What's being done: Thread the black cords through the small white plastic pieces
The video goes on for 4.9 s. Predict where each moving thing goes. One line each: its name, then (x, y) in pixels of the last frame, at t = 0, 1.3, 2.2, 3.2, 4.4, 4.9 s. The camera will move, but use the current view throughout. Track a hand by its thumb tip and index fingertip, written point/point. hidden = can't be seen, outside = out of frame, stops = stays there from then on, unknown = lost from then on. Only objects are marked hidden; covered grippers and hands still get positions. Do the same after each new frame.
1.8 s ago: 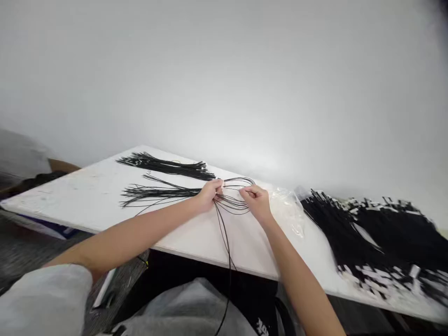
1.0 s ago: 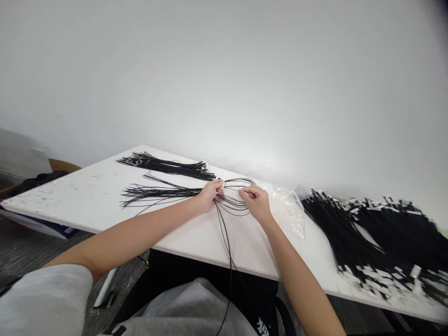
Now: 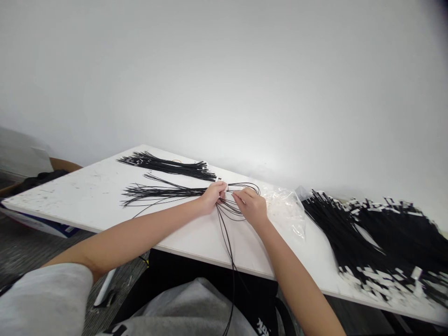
black cord set with white connector: (236, 212) (233, 198) (233, 199) (236, 206) stops
left hand: (229, 185)/(224, 190) (222, 181)/(217, 184) (222, 182)/(217, 185) stops
right hand: (236, 196)/(233, 195) (228, 206)/(220, 209) (226, 204)/(223, 208) (270, 179)/(267, 178) (241, 197)/(242, 200) (240, 198)/(240, 201)

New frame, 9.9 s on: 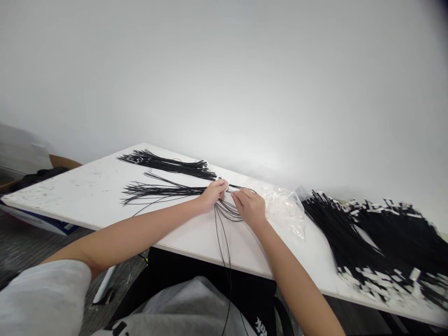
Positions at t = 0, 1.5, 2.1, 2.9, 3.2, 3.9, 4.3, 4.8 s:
black cord set with white connector: (235, 214) (236, 196) (235, 203) (235, 203) (235, 202) (234, 203) (234, 205) (234, 210)
left hand: (230, 184)/(226, 190) (222, 179)/(218, 184) (223, 179)/(220, 183) (223, 178)/(216, 182) (224, 177)/(217, 182) (224, 177)/(217, 183) (226, 179)/(218, 184) (230, 184)/(223, 189)
right hand: (235, 196)/(234, 198) (220, 213)/(216, 214) (273, 180)/(266, 175) (240, 191)/(237, 184) (243, 191)/(238, 191) (241, 194)/(235, 193) (243, 194)/(238, 190) (236, 196)/(234, 196)

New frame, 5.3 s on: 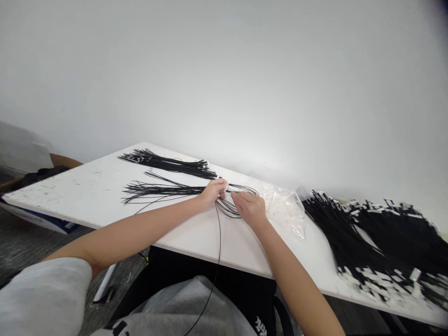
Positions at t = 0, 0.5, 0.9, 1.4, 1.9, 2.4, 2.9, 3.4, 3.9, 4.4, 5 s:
black cord set with white connector: (234, 212) (235, 213) (234, 212) (235, 215) (234, 199) (235, 204) (234, 204) (234, 208) stops
left hand: (229, 185)/(224, 189) (230, 186)/(225, 190) (231, 185)/(224, 190) (232, 188)/(227, 193) (227, 183)/(219, 185) (225, 180)/(217, 183) (224, 181)/(216, 183) (227, 179)/(221, 185) (227, 179)/(223, 185) (228, 179)/(224, 185) (230, 182)/(226, 189)
right hand: (236, 197)/(233, 197) (237, 197)/(232, 196) (236, 196)/(236, 200) (234, 198)/(234, 202) (226, 206)/(220, 206) (252, 186)/(250, 187) (268, 180)/(264, 177) (238, 196)/(236, 199) (239, 196)/(236, 203) (239, 195)/(237, 200) (235, 195)/(234, 197)

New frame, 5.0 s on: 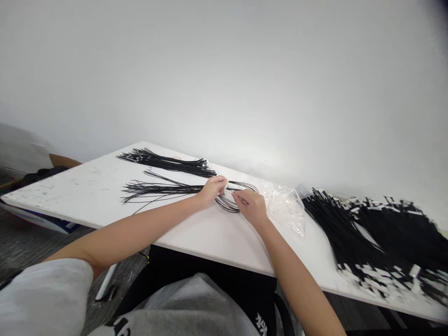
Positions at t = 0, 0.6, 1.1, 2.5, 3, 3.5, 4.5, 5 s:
black cord set with white connector: (234, 208) (233, 208) (233, 208) (234, 208) (251, 192) (254, 188) (260, 190) (249, 185)
left hand: (230, 181)/(226, 188) (230, 183)/(225, 188) (230, 183)/(224, 188) (229, 177)/(226, 188) (219, 167)/(219, 180) (209, 165)/(211, 172) (229, 177)/(225, 174) (219, 164)/(215, 163)
right hand: (235, 194)/(234, 196) (236, 196)/(233, 197) (235, 195)/(232, 196) (246, 186)/(243, 184) (294, 183)/(284, 172) (307, 179)/(294, 171) (309, 178)/(289, 175) (265, 179)/(260, 176)

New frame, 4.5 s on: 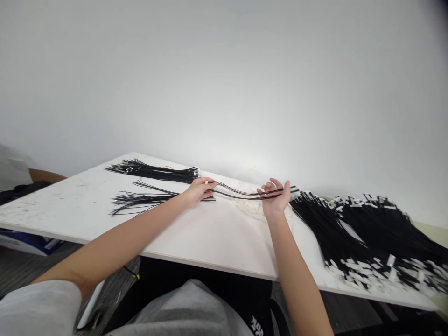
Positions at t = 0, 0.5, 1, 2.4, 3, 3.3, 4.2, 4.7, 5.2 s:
black cord set with white connector: (247, 195) (238, 192) (249, 191) (345, 230) hidden hidden hidden hidden hidden
slim black cord set with white tip: hidden hidden hidden hidden hidden hidden hidden (171, 195) (182, 196)
left hand: (218, 184)/(214, 182) (208, 172)/(205, 172) (215, 180)/(213, 180) (207, 197)/(212, 190) (207, 193)/(205, 193) (207, 194)/(207, 192) (207, 194)/(212, 189) (213, 195)/(220, 191) (210, 189)/(215, 183)
right hand: (290, 182)/(273, 180) (251, 185)/(247, 183) (255, 184)/(247, 187) (359, 222)/(344, 213) (347, 216)/(348, 214) unknown

